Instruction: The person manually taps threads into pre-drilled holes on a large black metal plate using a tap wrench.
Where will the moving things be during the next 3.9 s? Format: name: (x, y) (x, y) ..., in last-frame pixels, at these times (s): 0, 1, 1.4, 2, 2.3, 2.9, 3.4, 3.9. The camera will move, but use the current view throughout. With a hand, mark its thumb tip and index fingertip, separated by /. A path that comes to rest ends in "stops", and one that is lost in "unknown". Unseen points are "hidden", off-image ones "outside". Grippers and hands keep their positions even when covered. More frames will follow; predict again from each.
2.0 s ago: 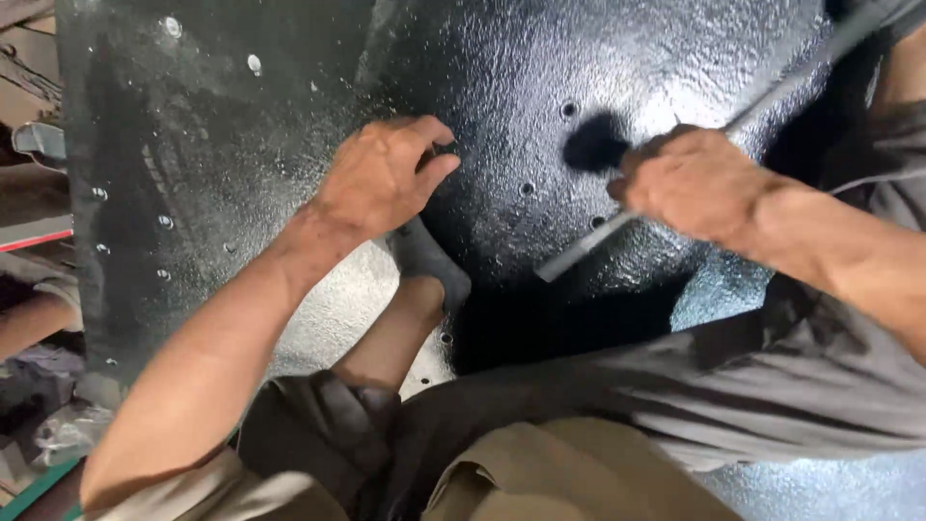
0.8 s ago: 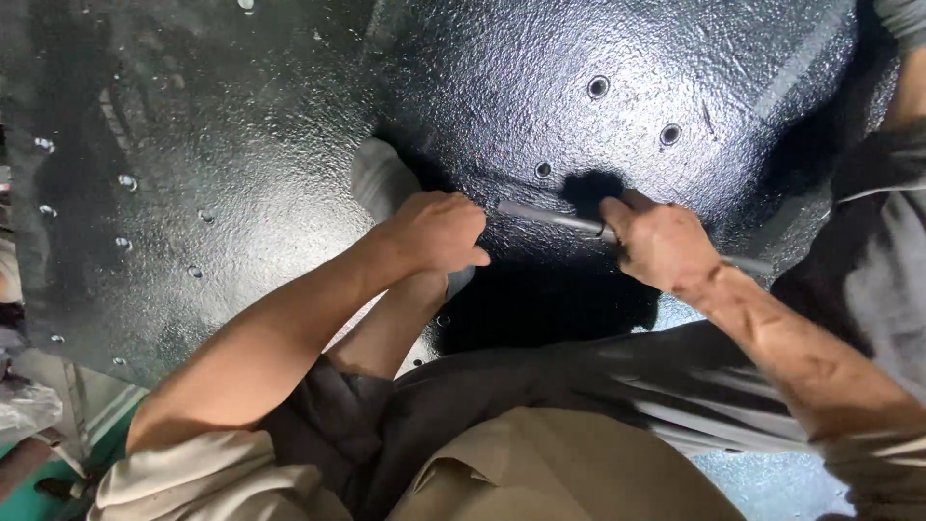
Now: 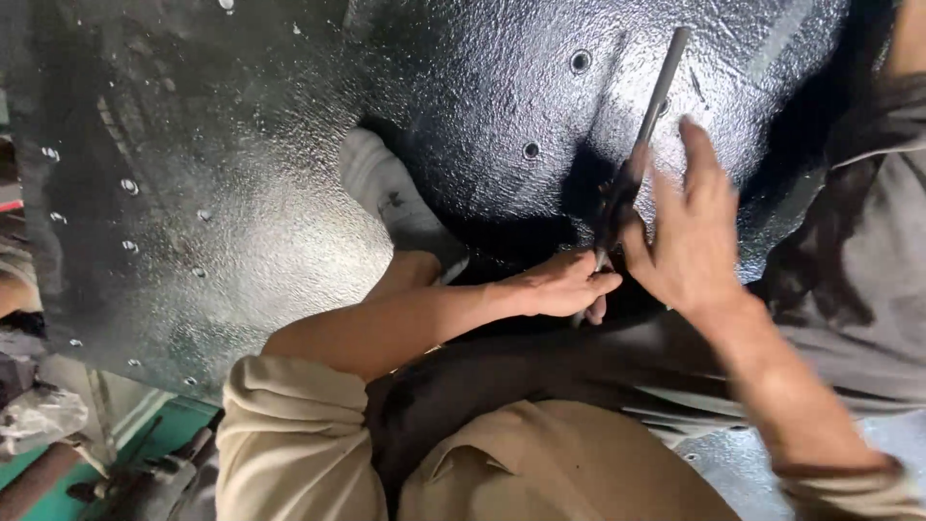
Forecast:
metal tap wrench: (619, 200) (641, 202) (635, 200) (630, 208) (638, 209) (620, 219) (626, 201) (645, 220)
left hand: (618, 278)/(595, 309) (597, 174)/(604, 113) (643, 192)/(611, 184) (651, 238)/(619, 203) (622, 228)/(620, 200) (637, 189)/(643, 186) (649, 212)/(639, 164) (636, 220)/(660, 211)
right hand: (635, 217)/(647, 146) (617, 191)/(642, 196) (621, 186)/(640, 181) (713, 146)/(649, 117) (714, 173)/(722, 144) (620, 273)/(637, 286) (592, 284)/(597, 288) (696, 236)/(707, 232)

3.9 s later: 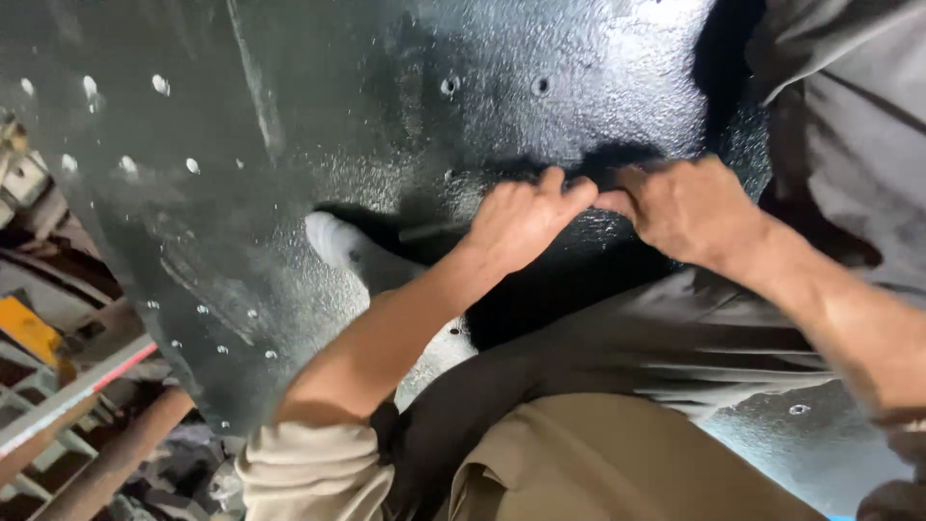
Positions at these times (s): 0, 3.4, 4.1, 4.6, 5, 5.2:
metal tap wrench: (557, 203) (515, 202) (535, 181) (525, 190) (539, 212) (540, 212)
left hand: (552, 205)/(572, 186) (533, 207)/(536, 210) (543, 169)/(524, 164) (533, 181)/(521, 171) (528, 204)/(544, 190) (541, 196)/(568, 172)
right hand: (604, 203)/(629, 188) outside (589, 267)/(592, 230) (593, 174)/(563, 125) (579, 220)/(586, 208) (574, 230)/(583, 226)

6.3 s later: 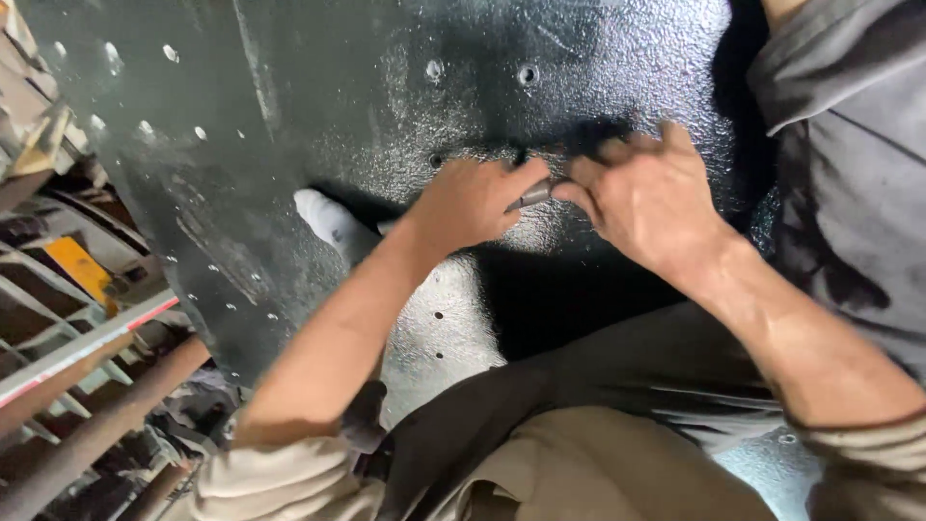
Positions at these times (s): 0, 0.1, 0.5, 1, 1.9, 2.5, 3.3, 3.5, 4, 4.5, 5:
metal tap wrench: (518, 197) (524, 207) (507, 203) (518, 191) (513, 199) (510, 205) (512, 212) (514, 210) (501, 220) (514, 211) (508, 204)
left hand: (518, 200)/(529, 168) (520, 199)/(538, 181) (489, 217)/(418, 176) (520, 215)/(511, 145) (609, 72)/(577, 31) (465, 300)/(472, 275) (457, 300)/(472, 272) (414, 176)/(382, 130) (528, 326)/(559, 310) (649, 125)/(629, 127) (401, 243)/(391, 217)
right hand: (559, 197)/(585, 183) (559, 219)/(587, 213) (549, 247)/(562, 257) (558, 173)/(559, 121) (497, 306)/(503, 298) (530, 151)/(565, 123) (522, 155)/(521, 94) (562, 259)/(602, 250) (491, 194)/(472, 141) (503, 390)/(510, 365) (565, 221)/(581, 164)

